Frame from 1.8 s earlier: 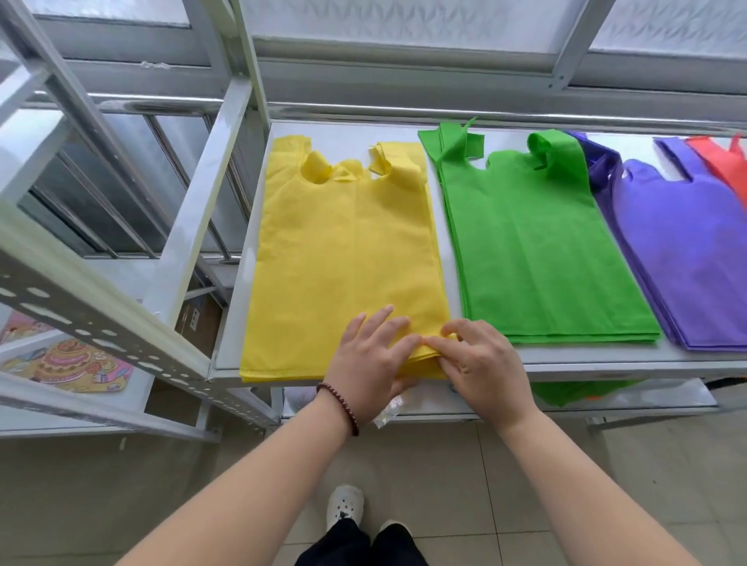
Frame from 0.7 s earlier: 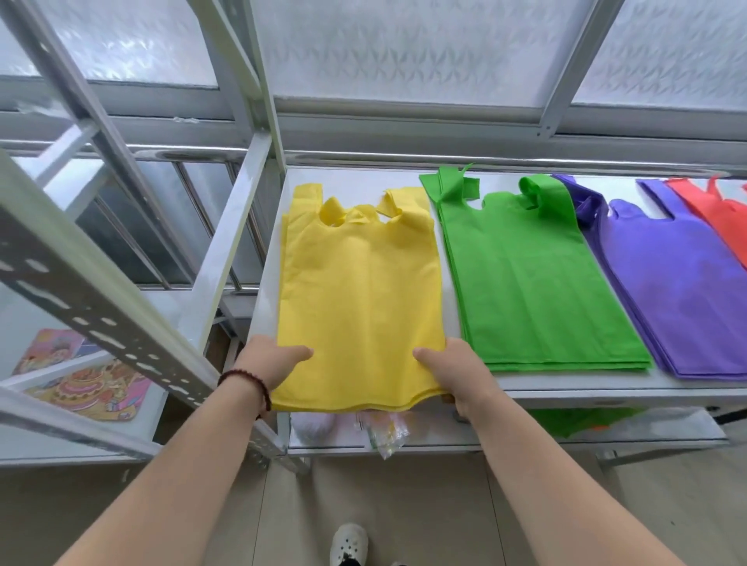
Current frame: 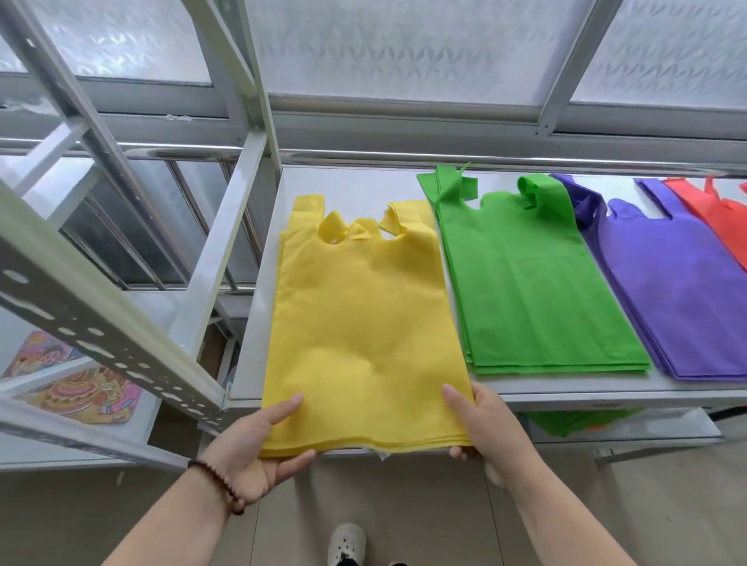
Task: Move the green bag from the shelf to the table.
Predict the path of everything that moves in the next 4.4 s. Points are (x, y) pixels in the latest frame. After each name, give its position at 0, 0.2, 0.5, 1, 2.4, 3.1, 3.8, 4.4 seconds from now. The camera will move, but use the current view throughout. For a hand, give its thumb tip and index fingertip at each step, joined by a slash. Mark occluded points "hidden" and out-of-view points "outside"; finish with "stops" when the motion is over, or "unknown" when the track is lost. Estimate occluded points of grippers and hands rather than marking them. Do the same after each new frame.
stack of yellow fabric bags: (364, 327) (367, 328) (369, 333) (378, 332) (381, 364) (378, 369) (371, 357) (375, 356)
left hand: (311, 406)/(312, 415) (309, 414)/(315, 423) (316, 325)/(284, 330) (344, 269)/(320, 269) (327, 307)/(297, 284) (329, 308)/(298, 282) (301, 287)/(293, 297) (328, 273)/(297, 259)
right hand: (437, 387)/(433, 388) (440, 406)/(437, 398) (430, 352)/(453, 355) (417, 264)/(419, 277) (432, 290)/(445, 280) (421, 316)/(415, 263) (441, 271)/(435, 275) (420, 275)/(430, 261)

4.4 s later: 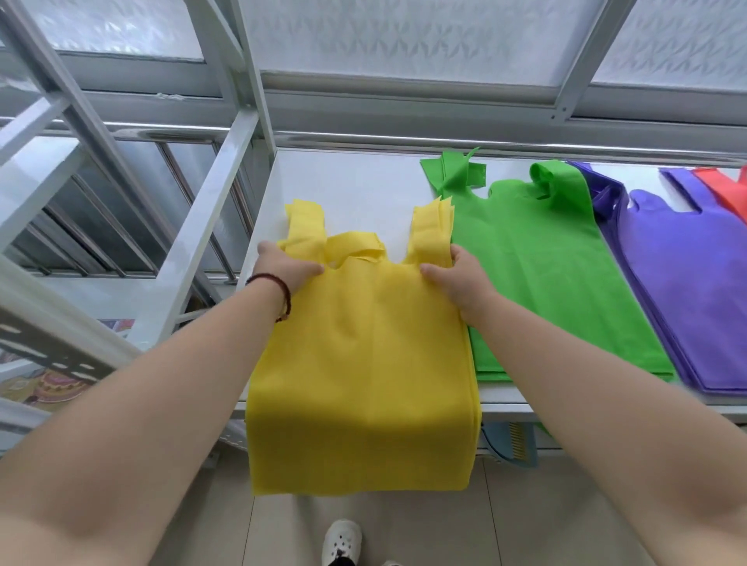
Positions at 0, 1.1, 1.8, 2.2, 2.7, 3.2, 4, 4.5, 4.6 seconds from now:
stack of yellow fabric bags: (366, 356) (372, 356) (370, 357) (372, 358) (371, 359) (364, 347) (359, 331) stops
left hand: (318, 264)/(285, 249) (340, 259)/(304, 259) (312, 266)/(277, 183) (297, 264)/(268, 256) (312, 263)/(282, 226) (306, 217)/(282, 229) (272, 234)/(248, 245) (273, 413)/(214, 405) (277, 420)/(255, 431)
right hand: (418, 269)/(430, 254) (422, 277)/(440, 262) (420, 276)/(443, 260) (420, 274)/(428, 270) (426, 270)/(430, 263) (414, 241)/(411, 254) (430, 220)/(429, 247) (434, 260)/(434, 254) (429, 247)/(413, 241)

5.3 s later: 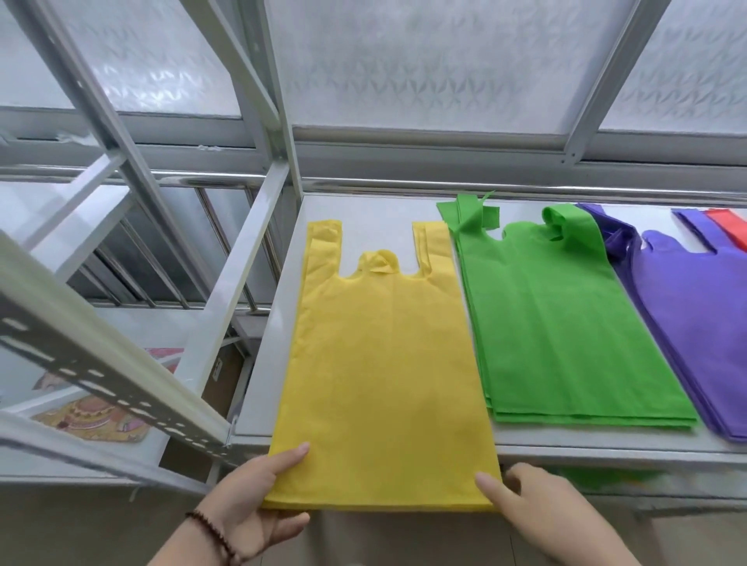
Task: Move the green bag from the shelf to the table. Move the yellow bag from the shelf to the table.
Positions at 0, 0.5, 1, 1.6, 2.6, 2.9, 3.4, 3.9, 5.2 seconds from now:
stack of yellow fabric bags: (383, 364) (364, 322) (357, 313) stops
stack of green fabric bags: (560, 321) (560, 321) (560, 321) (560, 321) (528, 327) (525, 351) (523, 342) (524, 344) (509, 342)
left hand: (319, 448)/(325, 463) (296, 392)/(292, 400) (282, 374)/(274, 384) (513, 364)/(464, 353) (494, 278)/(443, 275) (490, 266)/(467, 268) (476, 247)/(476, 257) (495, 236)/(497, 246) (474, 275)/(433, 269)
right hand: (471, 471)/(492, 492) (447, 406)/(440, 406) (436, 396)/(436, 401) (655, 384)/(665, 366) (603, 283)/(597, 292) (592, 264)/(582, 270) (584, 240)/(572, 257) (577, 257)/(559, 242) (574, 273)/(565, 274)

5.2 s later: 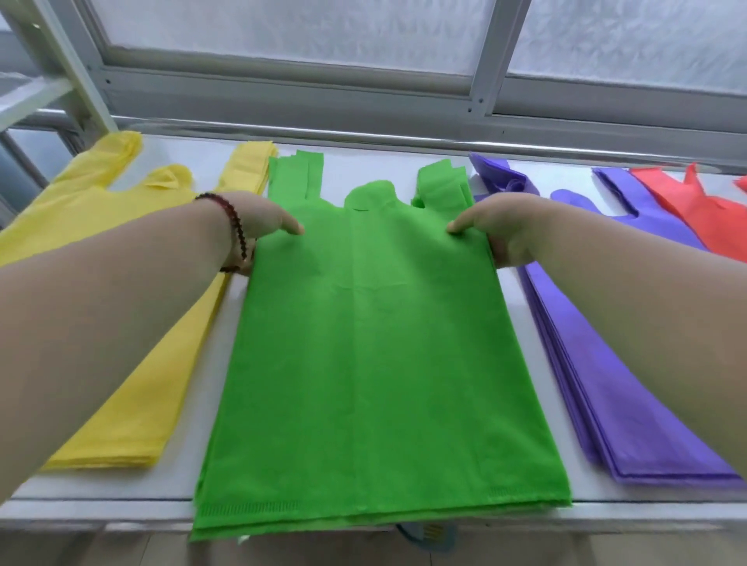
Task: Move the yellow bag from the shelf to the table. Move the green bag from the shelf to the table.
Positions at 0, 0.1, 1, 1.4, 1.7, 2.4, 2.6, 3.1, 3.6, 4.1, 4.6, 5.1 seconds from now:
stack of green fabric bags: (376, 333) (375, 344) (369, 352) (370, 355) (361, 353) (373, 298) (373, 304) stops
stack of purple fabric bags: (630, 356) (630, 356) (630, 356) (630, 356) (630, 356) (630, 356) (630, 356) (630, 356) (670, 322) (672, 345) (689, 397) (642, 399)
left hand: (304, 235)/(266, 230) (299, 269)/(259, 268) (240, 461)/(233, 468) (250, 513)/(250, 516) (262, 512)/(267, 540) (223, 387)/(231, 395) (222, 375)/(226, 393) (370, 441)/(322, 412) (650, 364)/(584, 375) (636, 443)/(596, 427) (676, 558)/(692, 559) (580, 339)/(512, 332)
right hand: (450, 235)/(445, 239) (451, 241)/(441, 246) (504, 325)/(503, 335) (532, 479)/(565, 459) (496, 456)/(500, 474) (506, 382)/(498, 397) (513, 404)/(506, 396) (740, 422)/(731, 422) outside outside outside outside

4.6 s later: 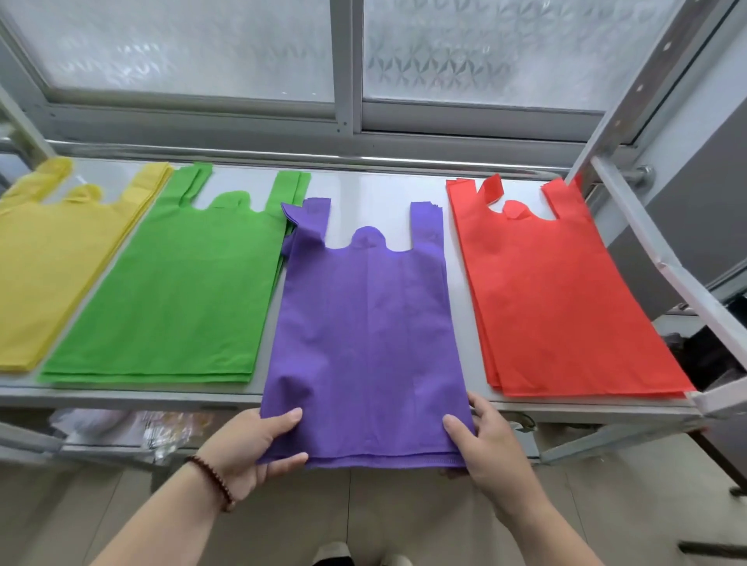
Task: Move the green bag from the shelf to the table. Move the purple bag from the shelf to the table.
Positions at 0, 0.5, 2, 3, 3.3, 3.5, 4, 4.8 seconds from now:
stack of purple fabric bags: (368, 338) (373, 345) (370, 362) (375, 296) stops
left hand: (305, 418)/(310, 418) (311, 303)/(280, 300) (314, 324)/(268, 303) (304, 345)/(305, 359) (300, 320)/(271, 317) (324, 239)/(315, 223) (358, 252)/(330, 206) (531, 335)/(481, 319)
right hand: (445, 421)/(441, 394) (436, 324)/(437, 320) (444, 287)/(460, 288) (451, 354)/(450, 372) (470, 331)/(489, 342) (436, 250)/(438, 237) (408, 246)/(425, 219) (627, 351)/(654, 351)

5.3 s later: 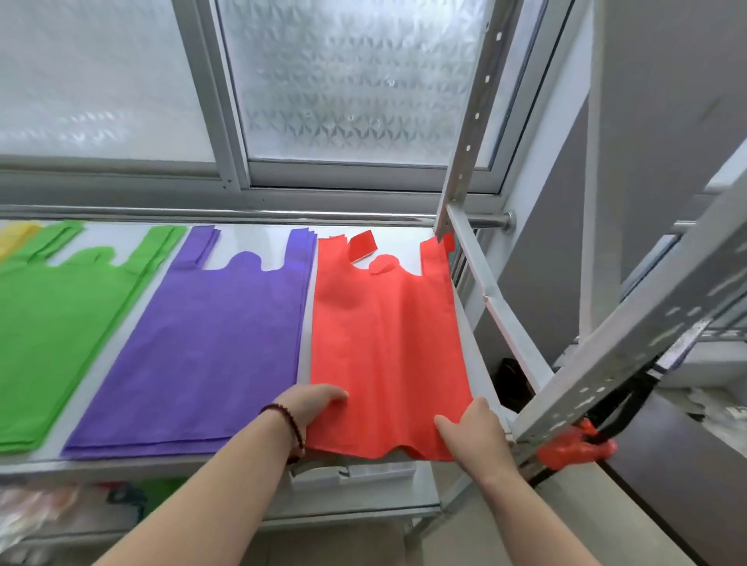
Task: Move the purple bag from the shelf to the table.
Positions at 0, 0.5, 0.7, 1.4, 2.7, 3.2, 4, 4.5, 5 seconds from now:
stack of red fabric bags: (385, 356) (389, 379) (391, 380) (401, 386) (388, 358) (395, 369) (392, 374) (390, 373) (406, 391)
left hand: (353, 396)/(346, 402) (331, 464)/(330, 471) (338, 449)/(332, 463) (340, 462)/(342, 475) (346, 265)/(326, 264) (348, 268)/(341, 270) (338, 302)/(335, 312) (334, 433)/(342, 460) (346, 474)/(349, 483)
right hand: (442, 416)/(461, 413) (466, 453)/(462, 460) (461, 455)/(458, 458) (475, 474)/(473, 479) (418, 273)/(428, 272) (442, 268)/(451, 268) (447, 288)/(454, 288) (482, 447)/(467, 449) (486, 481)/(476, 478)

